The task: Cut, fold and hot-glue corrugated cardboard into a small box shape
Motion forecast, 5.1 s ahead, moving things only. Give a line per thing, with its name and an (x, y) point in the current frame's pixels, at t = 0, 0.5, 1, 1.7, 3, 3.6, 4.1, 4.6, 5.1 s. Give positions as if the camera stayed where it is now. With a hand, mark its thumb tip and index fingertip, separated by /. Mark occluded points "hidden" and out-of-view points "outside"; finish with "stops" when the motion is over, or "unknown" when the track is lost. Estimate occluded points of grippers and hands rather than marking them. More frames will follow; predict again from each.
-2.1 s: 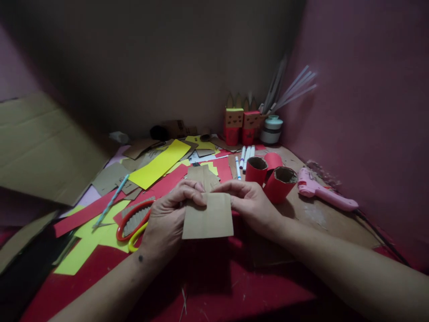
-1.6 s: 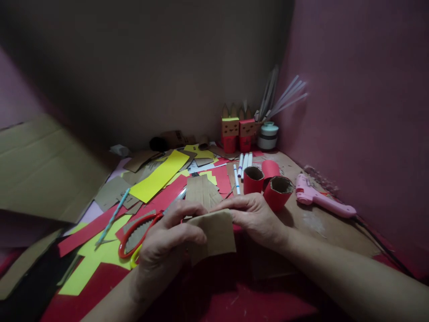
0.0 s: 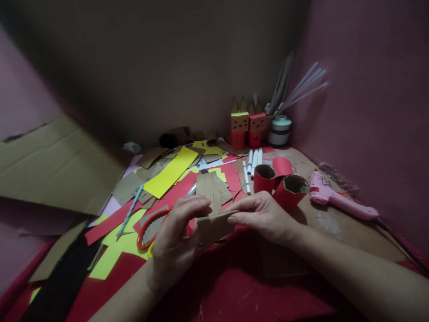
brown corrugated cardboard strip: (215, 226) (214, 221) (216, 215) (217, 210) (220, 209) (220, 212) (219, 215) (222, 238) (225, 233)
left hand: (208, 223)/(209, 205) (206, 217)/(213, 215) (203, 216)/(211, 212) (201, 217)/(210, 211) (212, 224)/(215, 211) (209, 221)/(212, 212) (208, 218)/(212, 213) (212, 225)/(215, 207) (214, 227)/(217, 204)
right hand: (227, 222)/(220, 217) (229, 219)/(217, 213) (231, 217)/(220, 210) (228, 217)/(224, 203) (240, 215)/(227, 210) (234, 215)/(226, 213) (233, 218)/(224, 216) (227, 231)/(220, 214) (234, 218)/(231, 202)

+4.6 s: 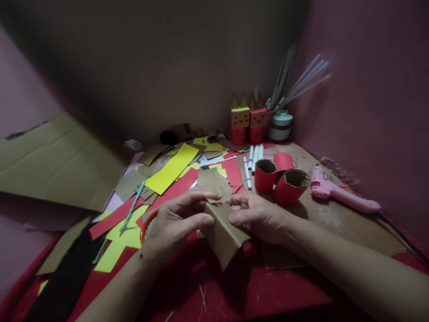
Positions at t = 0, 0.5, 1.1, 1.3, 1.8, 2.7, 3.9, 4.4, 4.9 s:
brown corrugated cardboard strip: (223, 231) (226, 227) (229, 225) (230, 226) (236, 230) (221, 212) (222, 219) (220, 217) (219, 213)
left hand: (213, 218)/(216, 202) (216, 221)/(218, 199) (217, 218)/(215, 219) (220, 219)/(218, 221) (223, 225)/(229, 221) (213, 208)/(217, 208) (214, 208)/(212, 218) (217, 205)/(213, 214) (214, 202)/(212, 211)
right hand: (228, 224)/(221, 208) (235, 212)/(231, 196) (232, 216)/(223, 205) (233, 219)/(225, 208) (234, 225)/(225, 216) (226, 203)/(214, 200) (226, 208)/(218, 214) (224, 211)/(214, 211) (225, 208)/(222, 207)

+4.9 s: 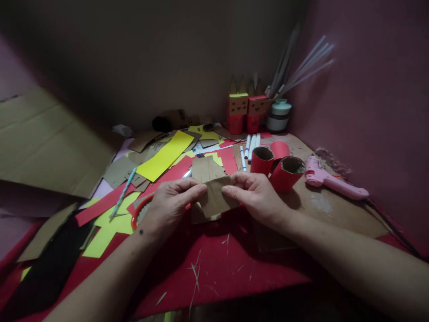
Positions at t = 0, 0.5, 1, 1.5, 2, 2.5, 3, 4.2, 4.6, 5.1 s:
brown corrugated cardboard strip: (214, 198) (213, 203) (214, 204) (213, 193) (200, 183) (217, 221) (218, 216) (219, 221) (218, 227) (218, 228)
left hand: (209, 187)/(207, 197) (211, 188)/(210, 198) (218, 188)/(218, 200) (211, 179)/(216, 175) (199, 171)/(204, 179) (212, 189)/(212, 181) (216, 202)/(221, 193) (209, 201)/(212, 211) (206, 203)/(214, 215) (209, 206)/(214, 215)
right hand: (220, 193)/(217, 192) (211, 203)/(203, 195) (211, 207)/(204, 204) (219, 204)/(206, 180) (222, 201)/(213, 176) (219, 219)/(214, 205) (229, 181)/(225, 185) (222, 188)/(222, 201) (220, 191)/(222, 208) (221, 195)/(220, 203)

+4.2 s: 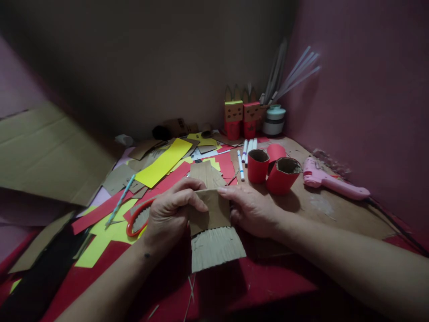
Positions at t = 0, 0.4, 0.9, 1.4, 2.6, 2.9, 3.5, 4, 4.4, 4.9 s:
brown corrugated cardboard strip: (213, 224) (213, 230) (213, 231) (213, 229) (221, 237) (219, 230) (217, 230) (219, 237) (222, 235) (223, 223)
left hand: (204, 204)/(206, 213) (201, 206)/(209, 218) (205, 209)/(209, 218) (195, 197)/(205, 186) (206, 195)/(207, 210) (202, 190)/(202, 207) (209, 193)/(210, 201) (214, 200)/(210, 208) (213, 198)/(207, 212) (219, 204)/(212, 211)
right hand: (216, 189)/(217, 203) (215, 193)/(218, 211) (215, 197)/(215, 206) (217, 194)/(216, 206) (215, 197)/(217, 207) (216, 189)/(221, 202) (218, 191)/(223, 205) (216, 198)/(217, 210) (217, 192)/(224, 207) (218, 188)/(219, 194)

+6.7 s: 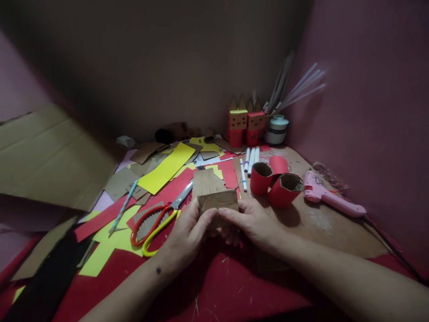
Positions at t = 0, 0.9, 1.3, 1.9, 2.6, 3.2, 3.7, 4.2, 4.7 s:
brown corrugated cardboard strip: (219, 206) (228, 218) (230, 216) (225, 220) (226, 222) (224, 222) (226, 225) (222, 218) (218, 209)
left hand: (219, 206)/(219, 212) (226, 222)/(227, 213) (229, 221)/(220, 236) (226, 226)/(224, 227) (229, 230)/(219, 233) (222, 216)/(218, 223) (220, 207)/(221, 218) (224, 211)/(221, 222) (218, 206)/(221, 215)
right hand: (217, 207)/(221, 222) (219, 214)/(210, 201) (222, 212)/(212, 203) (219, 215)/(222, 217) (221, 210)/(216, 214) (224, 207)/(218, 211) (221, 206)/(222, 210) (224, 197)/(222, 210) (230, 196)/(216, 202)

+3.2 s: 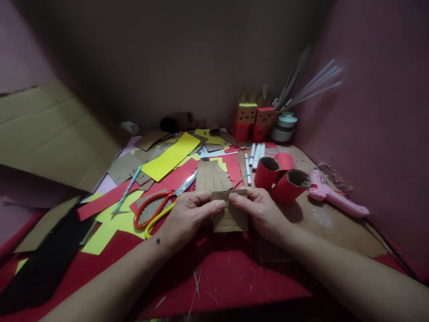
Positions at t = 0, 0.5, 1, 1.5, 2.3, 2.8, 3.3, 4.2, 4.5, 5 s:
brown corrugated cardboard strip: (229, 210) (230, 213) (227, 207) (223, 197) (223, 203) (220, 198) (220, 194) (219, 196) (218, 204) (217, 206)
left hand: (227, 204)/(222, 212) (226, 196)/(225, 207) (230, 201)/(225, 211) (225, 195)/(226, 204) (217, 189)/(216, 188) (215, 185)/(219, 181) (219, 189)/(215, 183) (222, 193)/(212, 175) (215, 187)/(207, 188) (214, 188)/(205, 191)
right hand: (230, 196)/(224, 200) (227, 195)/(227, 200) (230, 187)/(227, 199) (237, 185)/(222, 191) (225, 212)/(226, 205) (225, 207)/(225, 202) (228, 198)/(225, 201) (231, 193)/(224, 179) (229, 197)/(226, 187) (226, 201)/(227, 191)

